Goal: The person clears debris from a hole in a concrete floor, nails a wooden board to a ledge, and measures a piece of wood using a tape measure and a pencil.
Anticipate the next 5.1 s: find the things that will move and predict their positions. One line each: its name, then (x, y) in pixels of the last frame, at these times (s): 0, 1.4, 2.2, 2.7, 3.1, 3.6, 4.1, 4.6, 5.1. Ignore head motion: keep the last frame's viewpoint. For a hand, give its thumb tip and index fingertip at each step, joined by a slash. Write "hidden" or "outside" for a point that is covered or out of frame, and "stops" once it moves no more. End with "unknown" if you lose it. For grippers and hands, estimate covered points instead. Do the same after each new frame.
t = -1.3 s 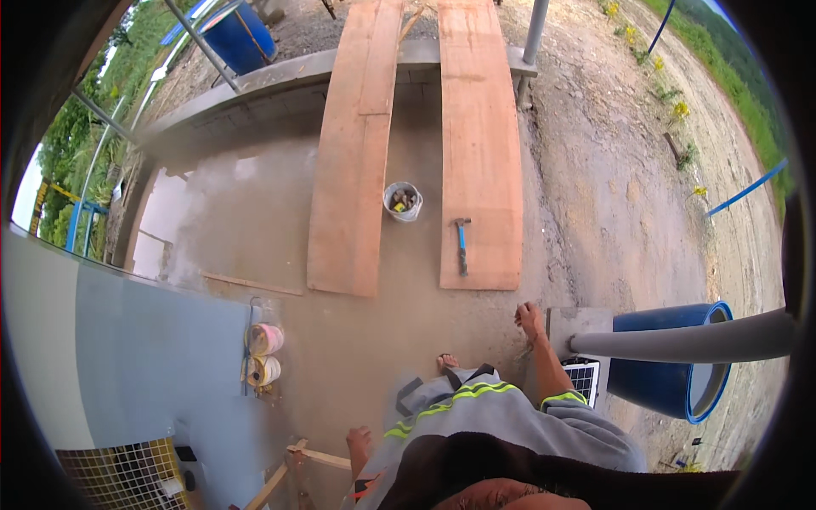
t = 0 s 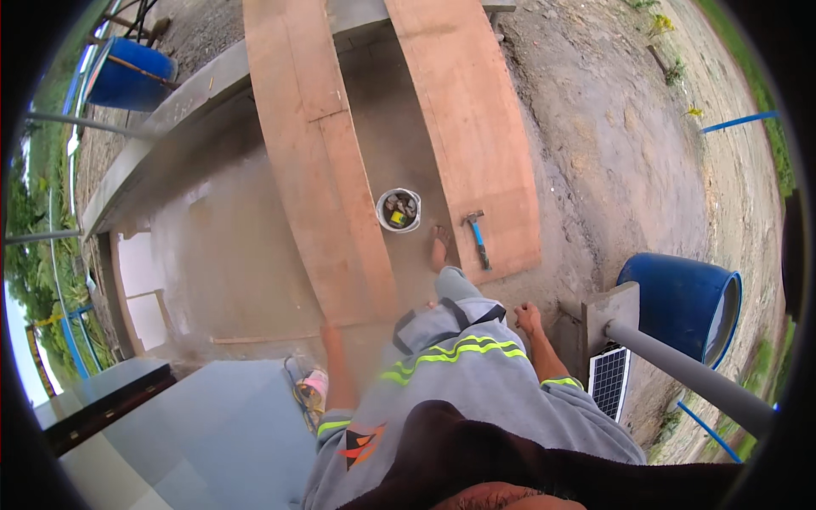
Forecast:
blue-handled claw hammer: (478, 238) (522, 300) (502, 186) (462, 149) (449, 137) (350, 156) (429, 106) (541, 64) (557, 82)
long hollow plywood panel: (472, 121) (472, 121) (472, 121) (472, 121) (472, 121) (444, 66) (472, 28) (503, 11) (497, 21)
left hand: (336, 318)/(329, 319) (346, 278)/(338, 269) (334, 114)/(338, 123) (381, 26)/(385, 36) (381, 12)/(378, 21) (398, 21)/(399, 29) outside outside outside
right hand: (519, 304)/(521, 309) (517, 293)/(526, 294) (496, 185)/(499, 196) (451, 143)/(450, 153) (441, 125)/(443, 134) (353, 135)/(348, 142) (433, 89)/(431, 100) (542, 58)/(545, 61) (556, 71)/(568, 69)

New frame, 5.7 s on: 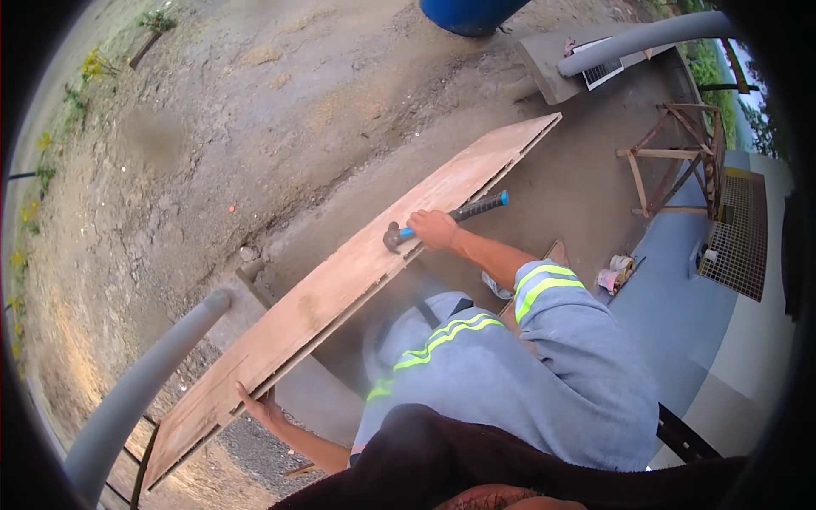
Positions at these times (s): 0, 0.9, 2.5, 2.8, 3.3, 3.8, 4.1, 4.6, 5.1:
blue-handled claw hammer: (442, 221) (501, 171) hidden hidden (531, 353) hidden hidden hidden (682, 200)
long hollow plywood panel: (351, 278) (368, 259) (499, 105) stops
left hand: (240, 386)/(241, 378) (296, 343)/(295, 340) (361, 282)/(360, 287) (464, 267)/(468, 252) (708, 388)/(735, 333) (734, 285)/(741, 285) (753, 247)/(749, 254) (631, 149)/(626, 151) (601, 122)/(594, 124)
right hand: (424, 237)/(417, 227) (490, 191)/(478, 178) (553, 315)/(556, 314) (532, 333)/(534, 333) (534, 333)/(533, 335) (543, 339)/(541, 341) (565, 321)/(562, 323) (600, 260)/(598, 262) (680, 201)/(679, 201)

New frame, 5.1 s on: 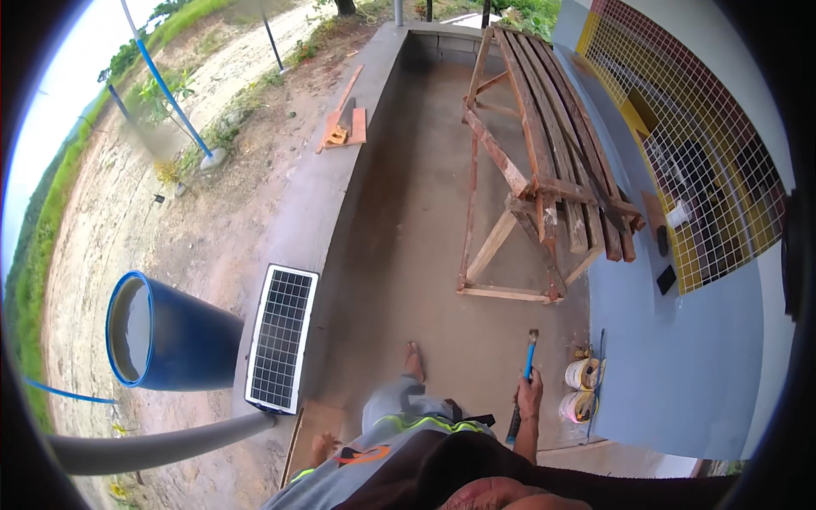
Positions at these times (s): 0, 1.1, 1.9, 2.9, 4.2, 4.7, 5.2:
blue-handled claw hammer: (527, 375) (554, 146) (537, 142) (537, 142) hidden hidden hidden
left hand: (335, 431)/(337, 434) (316, 271)/(320, 276) (362, 146)/(357, 158) (453, 250)/(451, 252) (582, 410)/(588, 406) (583, 420)/(592, 422) (575, 418)/(578, 407)
right hand: (524, 379)/(527, 370) (546, 152)/(558, 148) (380, 264)/(389, 274) (343, 350)/(340, 350) (649, 486)/(654, 474) (605, 469)/(603, 469) (578, 425)/(586, 417)

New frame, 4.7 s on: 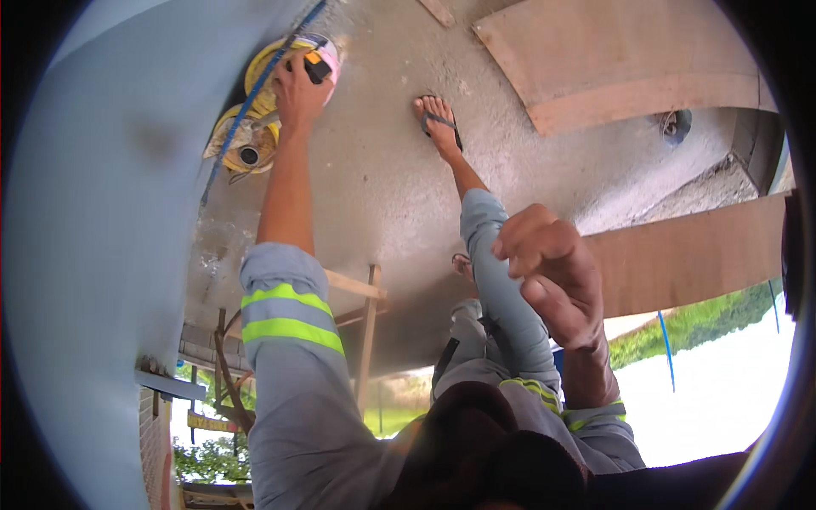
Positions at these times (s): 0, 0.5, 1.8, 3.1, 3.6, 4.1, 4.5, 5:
black and orange tape measure: (316, 66) (420, 404) (488, 472) hidden hidden hidden hidden hidden
left hand: (337, 72)/(315, 46) (441, 395)/(416, 373) (479, 400)/(472, 388) unknown
right hand: (534, 292)/(529, 276) (450, 405)/(429, 404) outside unknown

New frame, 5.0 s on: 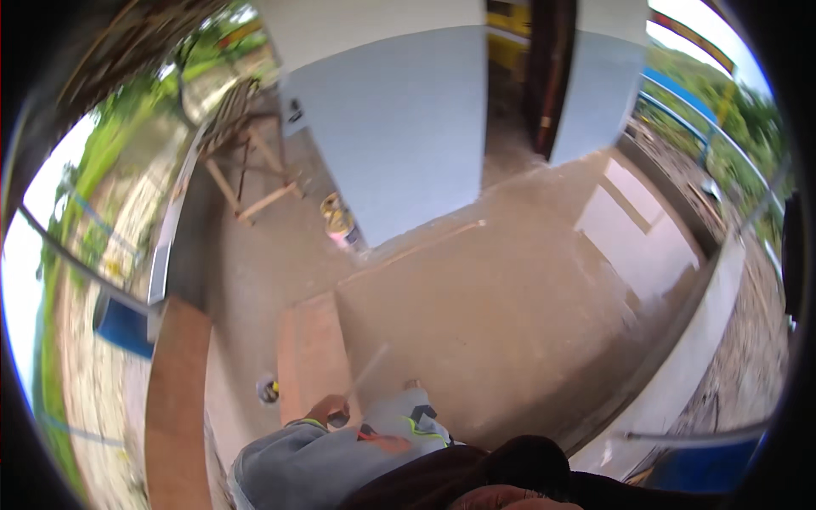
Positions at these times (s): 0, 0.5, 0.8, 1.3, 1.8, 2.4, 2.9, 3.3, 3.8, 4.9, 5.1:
black and orange tape measure: (338, 416) (330, 415) (327, 385) (283, 318) (201, 238) (183, 251) (159, 221) (167, 206) (167, 194) stops
yellow pencil: hidden hidden hidden (247, 174) (205, 183) (174, 191) (180, 180) (166, 189) (166, 173) (182, 170) (184, 170)
left hand: (341, 410)/(343, 408) (324, 401)/(330, 403) (315, 369)/(330, 376) (276, 312)/(289, 314) (197, 231)/(205, 235) (183, 247)/(188, 249) (160, 216)/(164, 219) (165, 208)/(169, 210) (167, 198)/(170, 198) (171, 188)/(171, 192) (173, 188)/(172, 193)
right hand: (511, 445)/(509, 445) (488, 352)/(483, 353) (434, 267)/(434, 267) (259, 181)/(262, 187) (299, 195)/(303, 196) (183, 197)/(184, 198) (185, 186)/(189, 187) (171, 196)/(173, 193) (171, 178)/(170, 175) (186, 175)/(187, 175) (188, 174)/(189, 174)

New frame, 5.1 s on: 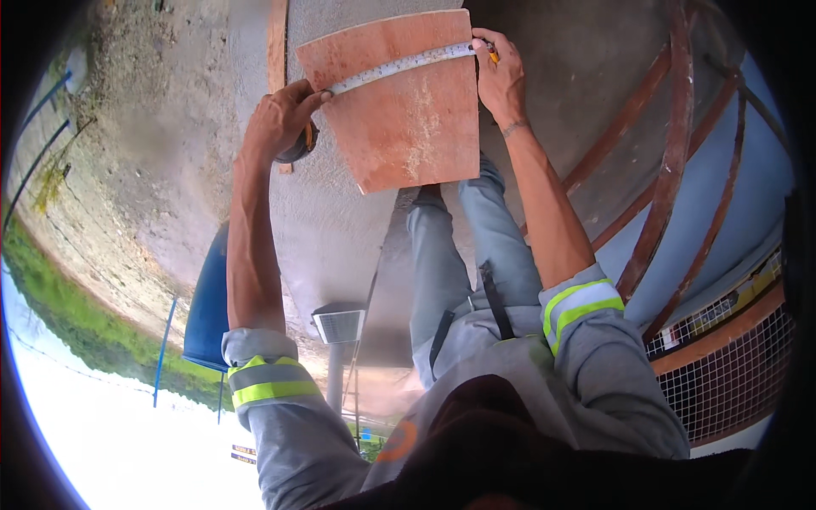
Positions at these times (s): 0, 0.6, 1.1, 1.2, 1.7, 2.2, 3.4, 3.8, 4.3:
black and orange tape measure: (300, 140) (288, 104) (295, 102) (295, 102) (298, 104) (297, 103) (289, 99) (262, 122) (262, 115)
yellow pencil: (493, 55) (518, 29) (480, 31) (482, 33) (472, 45) (471, 44) (514, 26) (459, 35) hidden
left hand: (330, 91)/(313, 100) (311, 56)/(294, 66) (308, 56)/(295, 55) (309, 56)/(296, 56) (309, 59)/(295, 60) (309, 58)/(294, 61) (305, 57)/(292, 64) (278, 76)/(269, 84) (275, 73)/(267, 70)
right hand: (478, 41)/(480, 31) (512, 4)/(496, 7) (454, 22)/(462, 18) (455, 27)/(463, 24) (448, 36)/(455, 32) (446, 36)/(455, 33) (487, 7)/outside (439, 24)/(440, 21) (443, 18)/(446, 16)

